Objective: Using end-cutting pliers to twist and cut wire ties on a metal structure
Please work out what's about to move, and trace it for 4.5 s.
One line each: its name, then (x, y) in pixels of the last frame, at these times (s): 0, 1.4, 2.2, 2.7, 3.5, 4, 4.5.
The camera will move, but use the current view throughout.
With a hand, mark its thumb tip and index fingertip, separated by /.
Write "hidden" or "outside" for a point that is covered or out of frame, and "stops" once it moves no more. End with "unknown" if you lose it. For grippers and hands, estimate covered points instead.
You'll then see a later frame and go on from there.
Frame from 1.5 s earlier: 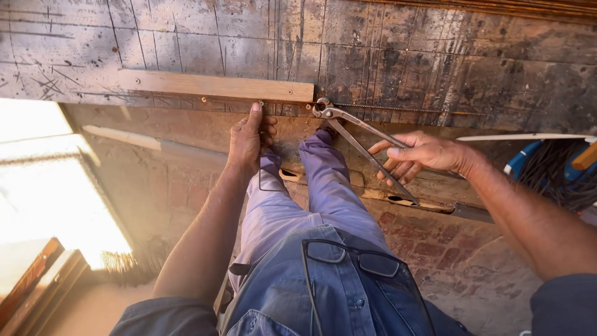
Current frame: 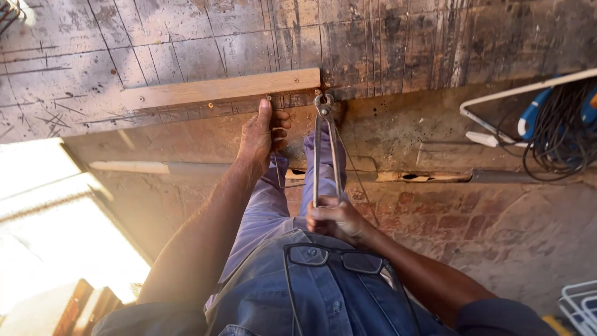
long-handled steel end-cutting pliers: (326, 149) (294, 144) (352, 143) (349, 142) (376, 95) (312, 35) (323, 37)
thin bent steel rod: (315, 94) (311, 95) (319, 99) (322, 99) (300, 72) (250, 104) (268, 102)
left hand: (265, 99)/(286, 116) (267, 100)/(286, 127) (265, 101)/(280, 130) (261, 104)/(283, 128) (253, 115)/(252, 98) (193, 122)/(206, 144) (214, 109)/(230, 134)
right hand: (309, 211)/(310, 210) (248, 189)/(248, 187) (330, 195)/(331, 192) (325, 185)/(328, 184) (367, 196)/(373, 178) (334, 104)/(338, 97) (346, 94)/(354, 90)

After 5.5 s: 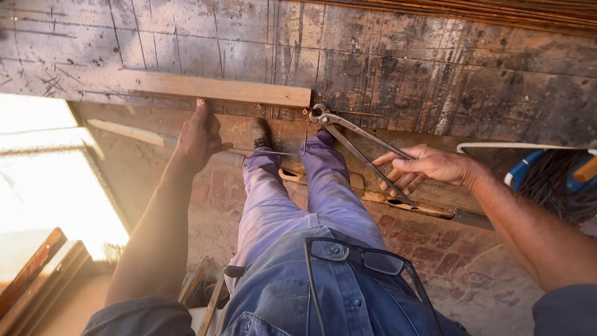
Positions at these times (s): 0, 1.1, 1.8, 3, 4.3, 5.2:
long-handled steel end-cutting pliers: (359, 143) (335, 161) (290, 165) (275, 158) (347, 119) (307, 55)
thin bent steel rod: (271, 105) (263, 105) (265, 104) (265, 102) (246, 83) (292, 160)
left hand: (199, 97)/(212, 131) (199, 99)/(212, 131) (201, 99)/(217, 130) (196, 98)/(216, 130) (184, 107)/(196, 116) (244, 122)/(253, 150)
right hand: (394, 163)/(375, 163) (342, 215)/(341, 210) (253, 204)/(255, 203) (233, 187)/(233, 183) (305, 159)/(316, 148) (316, 109)/(321, 103)

